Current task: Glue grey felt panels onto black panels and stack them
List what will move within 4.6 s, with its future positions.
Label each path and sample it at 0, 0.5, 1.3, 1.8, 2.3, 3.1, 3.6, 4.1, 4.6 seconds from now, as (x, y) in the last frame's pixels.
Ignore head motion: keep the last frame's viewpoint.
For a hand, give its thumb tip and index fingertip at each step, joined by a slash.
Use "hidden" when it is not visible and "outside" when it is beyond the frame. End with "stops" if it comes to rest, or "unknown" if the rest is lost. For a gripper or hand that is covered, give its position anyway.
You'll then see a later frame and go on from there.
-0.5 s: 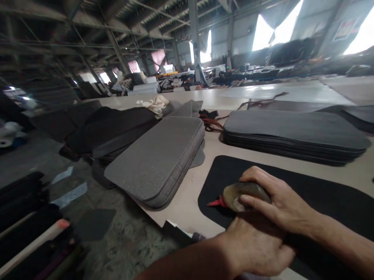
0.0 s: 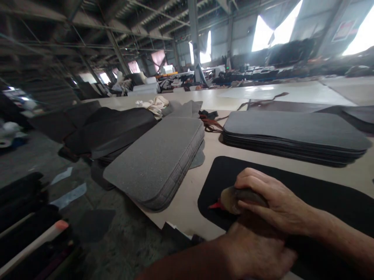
glue bottle with red nozzle: (240, 200) (241, 162) (280, 155) outside (268, 156) (259, 149) (317, 160) outside outside
left hand: (300, 249)/(289, 229) (305, 256)/(289, 226) (294, 252)/(286, 221) (287, 244)/(280, 217) (292, 249)/(282, 220) (290, 247)/(281, 221) (283, 242)/(279, 217) (248, 200)/(245, 187) (245, 196)/(236, 176)
right hand: (241, 200)/(239, 196) (242, 160)/(241, 158) (281, 152)/(278, 145) outside (270, 153)/(270, 147) (258, 146)/(255, 139) (320, 155)/(316, 149) outside outside

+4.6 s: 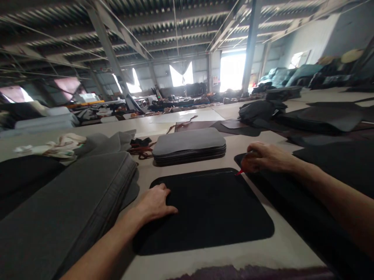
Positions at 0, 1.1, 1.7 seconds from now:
glue bottle with red nozzle: (251, 163) (320, 232) (223, 222)
left hand: (178, 210)/(171, 194) (179, 209)/(171, 193) (171, 195)/(170, 188)
right hand: (250, 158)/(249, 155) (315, 230)/(312, 214) (223, 221)/(219, 209)

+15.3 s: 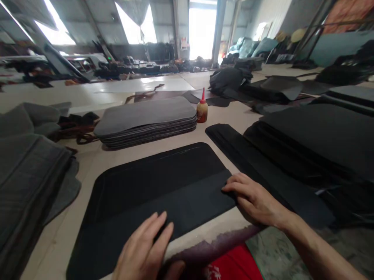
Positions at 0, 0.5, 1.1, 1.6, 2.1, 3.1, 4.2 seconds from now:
black fabric strip: (161, 222) (161, 220) (161, 222) (160, 222) (161, 222) (170, 220) (173, 219)
left hand: (182, 256)/(180, 224) (209, 238)/(200, 209) (208, 239)/(204, 223) (206, 239)/(203, 220) (205, 240)/(205, 223) (76, 279)/(80, 267) (179, 272)/(174, 256)
right hand: (241, 197)/(224, 194) (241, 199)/(234, 204) (240, 206)/(232, 214) (240, 205)/(235, 215) (241, 203)/(238, 216) (219, 199)/(216, 199) (220, 199)/(217, 200)

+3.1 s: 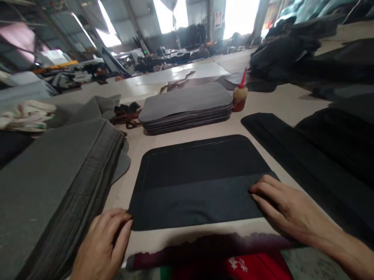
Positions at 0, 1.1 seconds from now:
left hand: (132, 226)/(134, 219) (210, 250)/(205, 235)

